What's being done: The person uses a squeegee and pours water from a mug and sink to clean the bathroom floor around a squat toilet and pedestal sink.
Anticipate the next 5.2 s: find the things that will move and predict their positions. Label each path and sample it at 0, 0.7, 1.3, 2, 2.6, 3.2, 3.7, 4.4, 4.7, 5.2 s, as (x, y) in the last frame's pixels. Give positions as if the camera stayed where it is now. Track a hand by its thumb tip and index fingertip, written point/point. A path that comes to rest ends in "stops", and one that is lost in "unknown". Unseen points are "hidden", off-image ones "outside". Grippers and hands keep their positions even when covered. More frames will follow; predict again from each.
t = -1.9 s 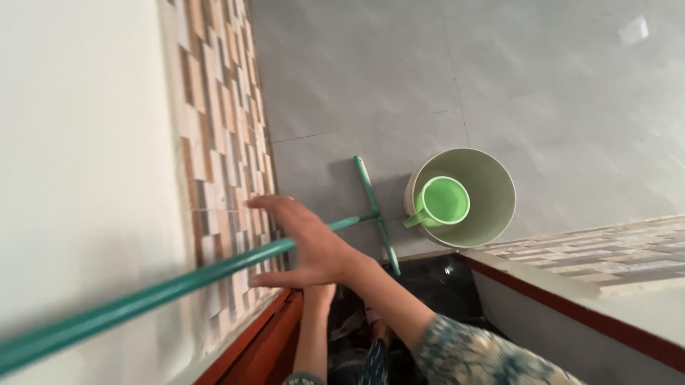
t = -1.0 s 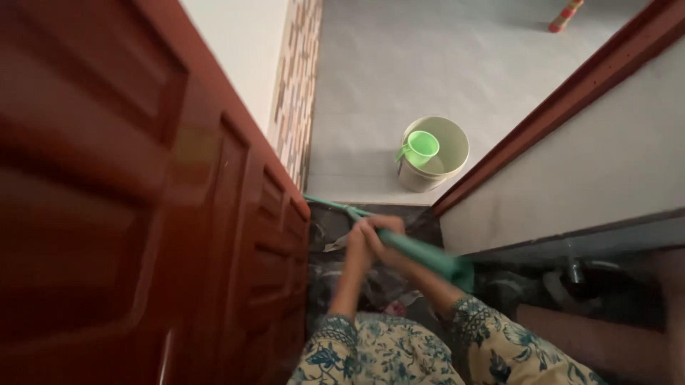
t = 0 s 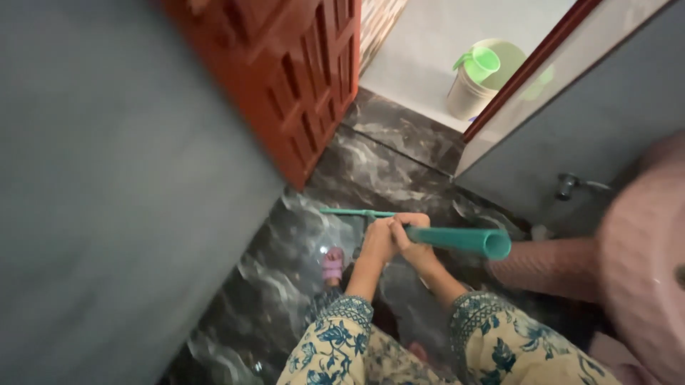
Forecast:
green long-handled floor squeegee: (413, 233) (381, 322) (342, 304) (571, 364) outside outside outside outside outside outside
left hand: (403, 228)/(400, 225) (373, 305)/(362, 298) (337, 298)/(332, 290) (546, 350)/(537, 339) (343, 380)/(333, 372) outside outside outside outside outside
right hand: (390, 219)/(396, 233) (382, 355)/(392, 362) (357, 326)/(356, 330) outside outside outside outside outside outside outside

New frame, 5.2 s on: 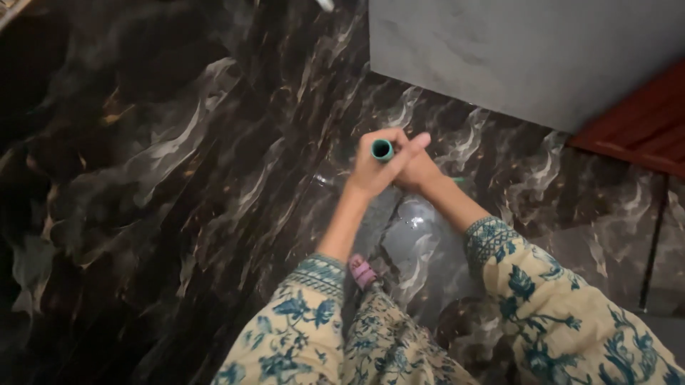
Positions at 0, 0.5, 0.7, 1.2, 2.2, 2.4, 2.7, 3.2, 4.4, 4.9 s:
green long-handled floor squeegee: (384, 154) (362, 156) (358, 148) (338, 189) (396, 204) (465, 175) (467, 188) (344, 275) (577, 240) (442, 272)
left hand: (421, 144)/(406, 156) (382, 159)/(365, 170) (372, 136)/(364, 148) (334, 179)/(328, 195) (416, 208)/(412, 217) (485, 181)/(477, 190) (495, 195)/(485, 203) (353, 281)/(334, 300) (615, 269)/(606, 265) (489, 271)/(480, 272)
right hand: (374, 168)/(373, 156) (369, 166)/(359, 159) (366, 161)/(357, 150) (334, 201)/(337, 197) (390, 210)/(391, 198) (456, 183)/(454, 176) (453, 203)/(451, 193) (337, 279)/(343, 265) (547, 247)/(548, 233) (412, 272)/(426, 264)

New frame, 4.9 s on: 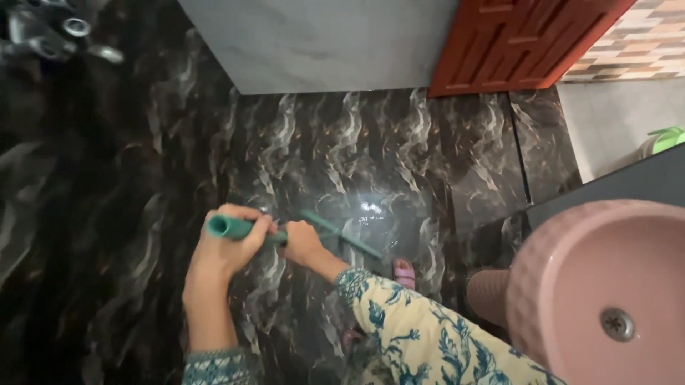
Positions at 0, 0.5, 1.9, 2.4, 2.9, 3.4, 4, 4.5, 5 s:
green long-handled floor squeegee: (278, 236) (348, 182) (371, 238) (426, 247) (372, 251) (308, 235) (343, 123) (263, 96) (317, 73)
left hand: (267, 216)/(269, 221) (344, 178)/(349, 174) (362, 257)/(360, 252) (407, 274)/(414, 264) (356, 279)/(363, 271) (293, 244)/(299, 237) (344, 114)/(341, 114) (256, 69)/(252, 64) (328, 26)/(319, 28)
right hand: (280, 249)/(291, 237) (342, 191)/(348, 181) (364, 243)/(372, 234) (426, 251)/(430, 238) (364, 258)/(372, 246) (327, 233)/(329, 223) (347, 144)/(342, 136) (276, 124)/(269, 116) (330, 103)/(311, 106)

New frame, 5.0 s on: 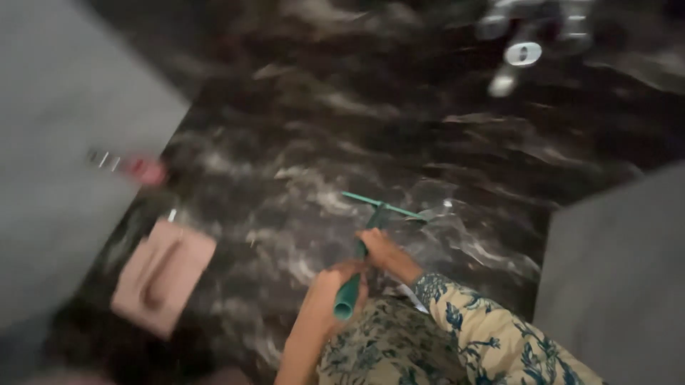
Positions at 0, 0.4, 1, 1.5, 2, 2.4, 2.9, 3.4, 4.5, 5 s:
green long-handled floor squeegee: (361, 252) (366, 265) (372, 280) (356, 274) (202, 311) (220, 298) (294, 312) outside (149, 264) (272, 240)
left hand: (362, 280)/(366, 264) (417, 319)/(397, 297) (402, 344)/(385, 335) (350, 360)/(335, 357) (237, 372)/(215, 379) (241, 362)/(226, 370) outside outside (218, 369)/(202, 376) (256, 376)/(240, 374)
right hand: (361, 263)/(356, 239) (370, 247)/(355, 262) (405, 263)/(418, 276) (391, 251)/(412, 247) (211, 302)/(227, 303) (231, 283)/(248, 284) (292, 283)/(310, 267) (280, 373)/(270, 360) (119, 189)/(126, 161) (297, 170)/(306, 156)

